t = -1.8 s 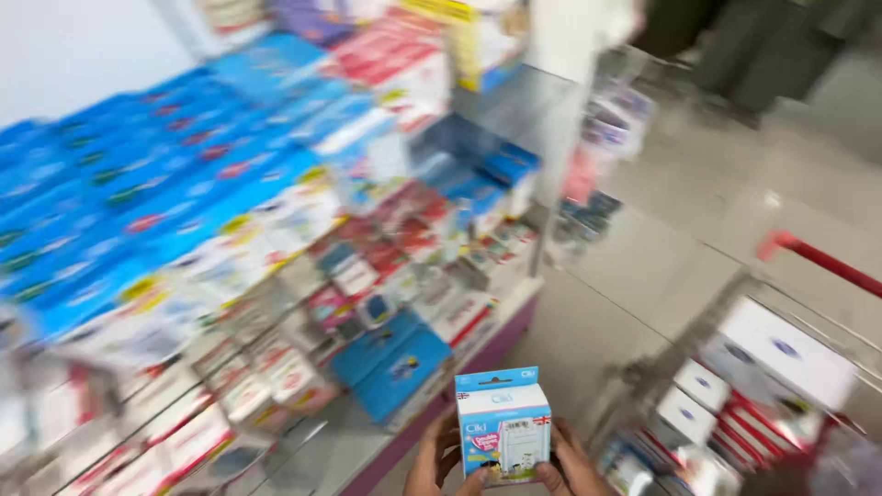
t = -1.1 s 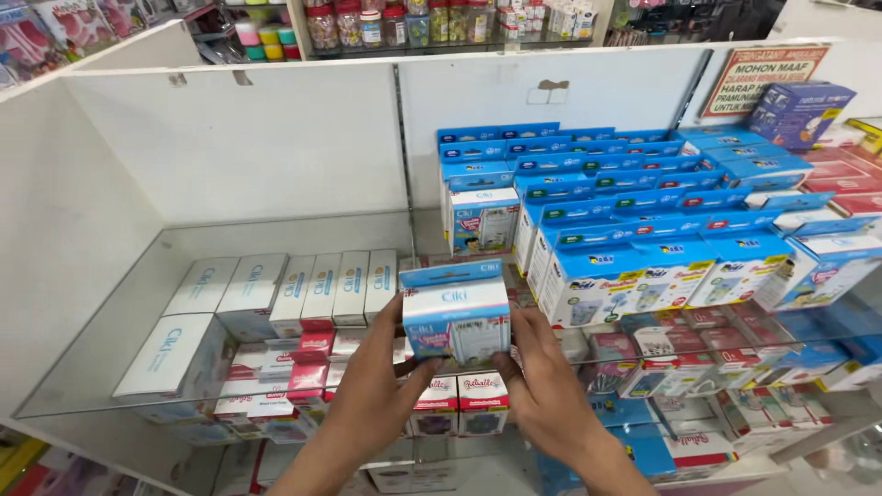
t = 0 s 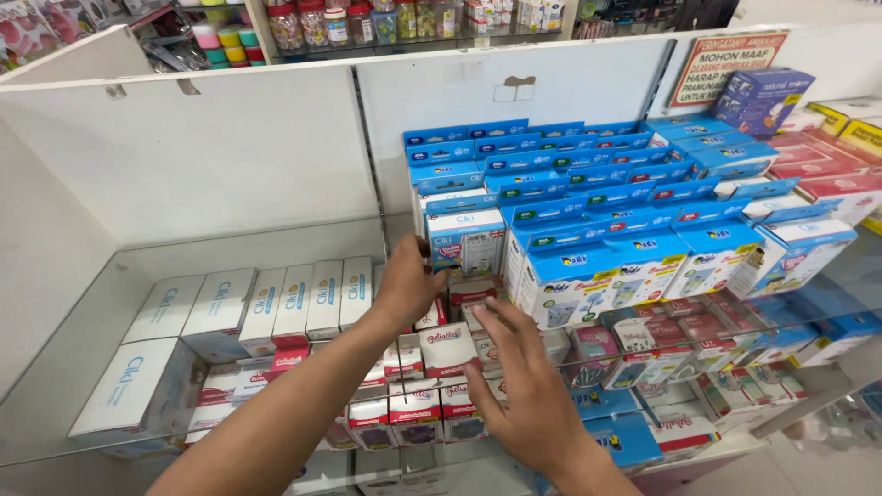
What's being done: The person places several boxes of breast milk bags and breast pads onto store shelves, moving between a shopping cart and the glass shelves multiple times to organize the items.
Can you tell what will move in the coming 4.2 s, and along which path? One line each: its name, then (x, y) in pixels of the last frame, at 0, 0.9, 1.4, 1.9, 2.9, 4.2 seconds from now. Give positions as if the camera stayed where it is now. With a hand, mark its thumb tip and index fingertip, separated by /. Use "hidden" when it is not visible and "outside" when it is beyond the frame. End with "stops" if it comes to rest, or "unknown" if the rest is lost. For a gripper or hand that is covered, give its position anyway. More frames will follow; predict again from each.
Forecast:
light blue Ciki box: (466, 241) hidden hidden hidden hidden (463, 221)
light blue Ciki box: hidden outside outside outside outside (474, 258)
left hand: (450, 272)/(434, 250) outside outside outside outside (439, 293)/(437, 260)
right hand: (469, 368)/(474, 308) outside outside outside outside (455, 338)/(480, 281)

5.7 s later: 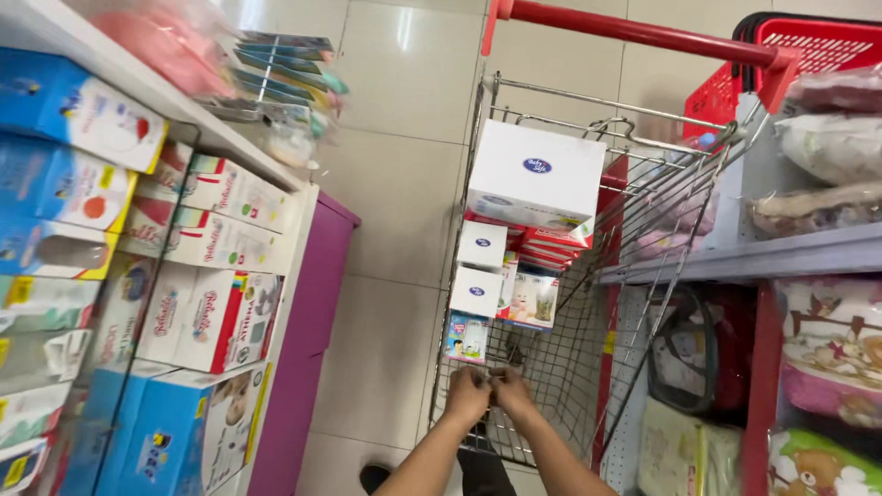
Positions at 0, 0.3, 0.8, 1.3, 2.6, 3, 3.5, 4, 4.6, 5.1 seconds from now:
light blue Ciki box: (466, 338) (465, 344) (473, 342) (501, 390) hidden hidden hidden hidden hidden hidden
left hand: (487, 382)/(481, 375) (477, 355)/(445, 343) (477, 352)/(464, 350) (483, 413)/(469, 407) unknown
right hand: (491, 379)/(487, 373) (486, 355)/(489, 345) (491, 343)/(495, 337) (522, 403)/(540, 387) unknown

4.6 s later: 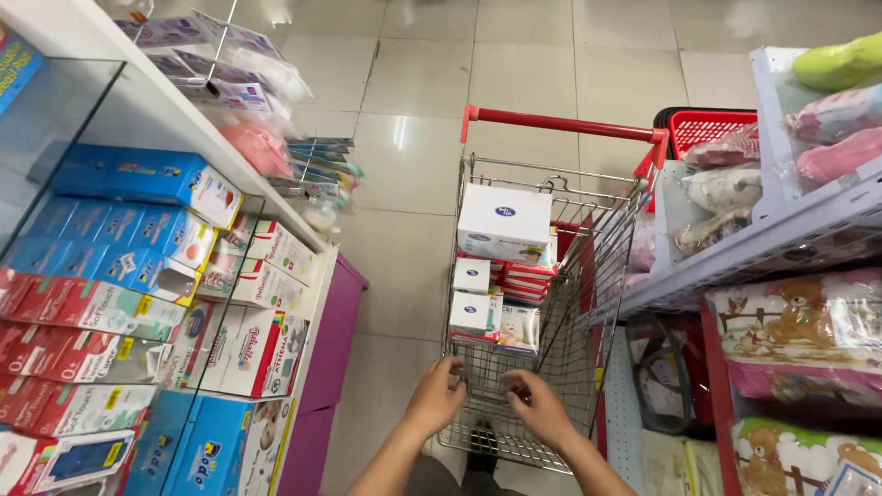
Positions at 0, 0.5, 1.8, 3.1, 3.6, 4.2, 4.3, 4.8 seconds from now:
white and navy Ciki breast milk bags box: (518, 328) (518, 328) (521, 327) outside outside hidden hidden hidden
left hand: (460, 387)/(464, 366) (457, 327)/(458, 295) (518, 351)/(512, 348) outside outside unknown
right hand: (508, 395)/(500, 378) (493, 335)/(495, 306) (535, 327)/(533, 329) outside outside unknown

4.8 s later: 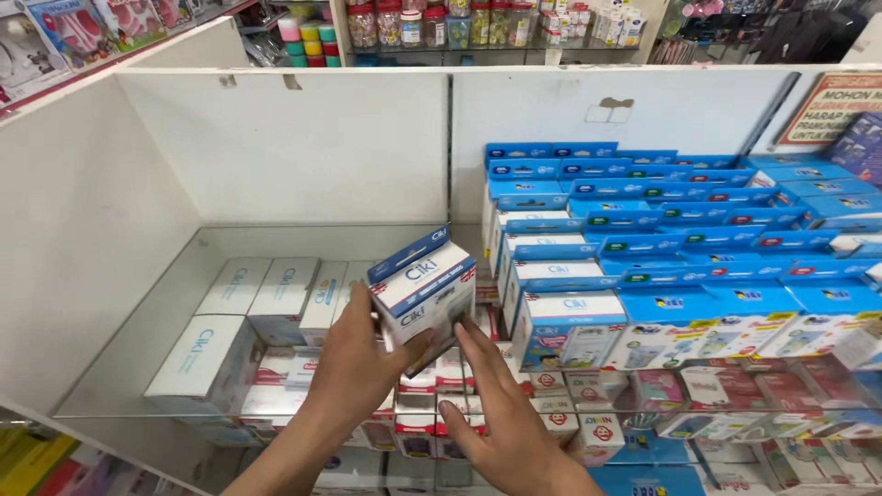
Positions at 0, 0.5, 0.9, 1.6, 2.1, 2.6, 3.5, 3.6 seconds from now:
white and navy Ciki breast milk bags box: (425, 296) (446, 234) (464, 211) (471, 199) (479, 209) stops
left hand: (429, 336)/(400, 297) (441, 276)/(421, 254) (454, 254)/(444, 219) (463, 243)/(452, 213) (429, 250)/(445, 221) outside outside outside
right hand: (441, 403)/(457, 327) (431, 295)/(458, 233) (431, 280)/(473, 226) (430, 258)/(471, 210) (424, 327)/(456, 271) unknown

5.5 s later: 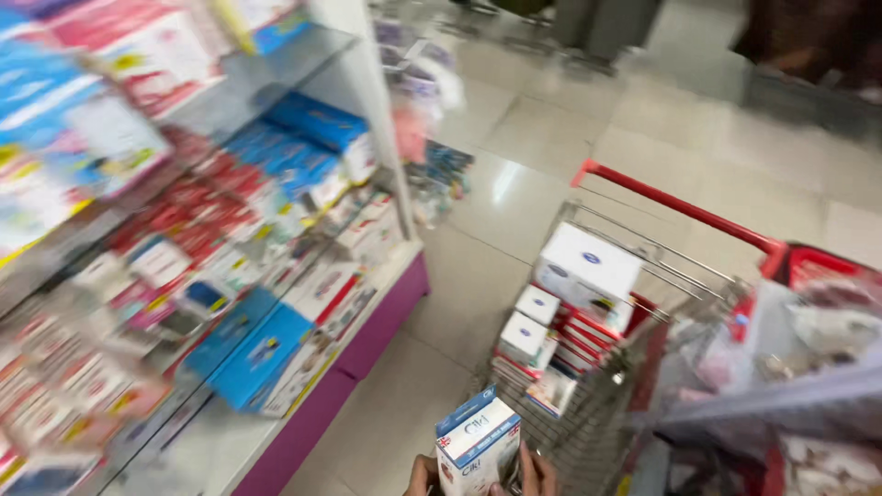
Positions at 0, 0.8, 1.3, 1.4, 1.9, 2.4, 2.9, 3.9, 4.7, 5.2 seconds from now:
white and navy Ciki breast milk bags box: (480, 448) outside outside outside outside outside stops
white and navy Ciki breast milk bags box: (551, 391) (551, 391) (551, 391) (551, 391) (551, 391) (551, 391) (551, 391) (562, 382) (550, 438) (416, 455)
left hand: (472, 478)/(444, 486) outside outside outside outside outside (296, 489)/(310, 495) (543, 416)/(536, 400) (527, 430)/(521, 438) unknown
right hand: (494, 482)/(524, 447) outside outside outside outside outside/(11, 485) (378, 464)/(368, 452) (573, 406)/(573, 407) (562, 450)/(572, 465) unknown

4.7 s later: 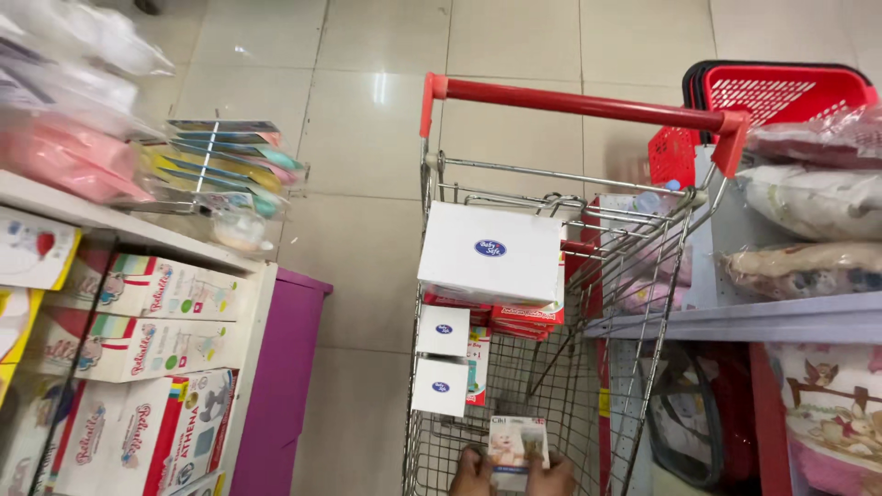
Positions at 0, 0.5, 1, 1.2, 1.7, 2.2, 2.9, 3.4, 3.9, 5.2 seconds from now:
white and navy Ciki breast milk bags box: (518, 449) outside hidden hidden hidden hidden hidden hidden hidden hidden
metal shopping cart with red handle: (544, 317) (544, 317) (544, 317) (544, 317) (544, 317) (544, 317) (544, 317) (544, 317) (538, 338) (478, 474)

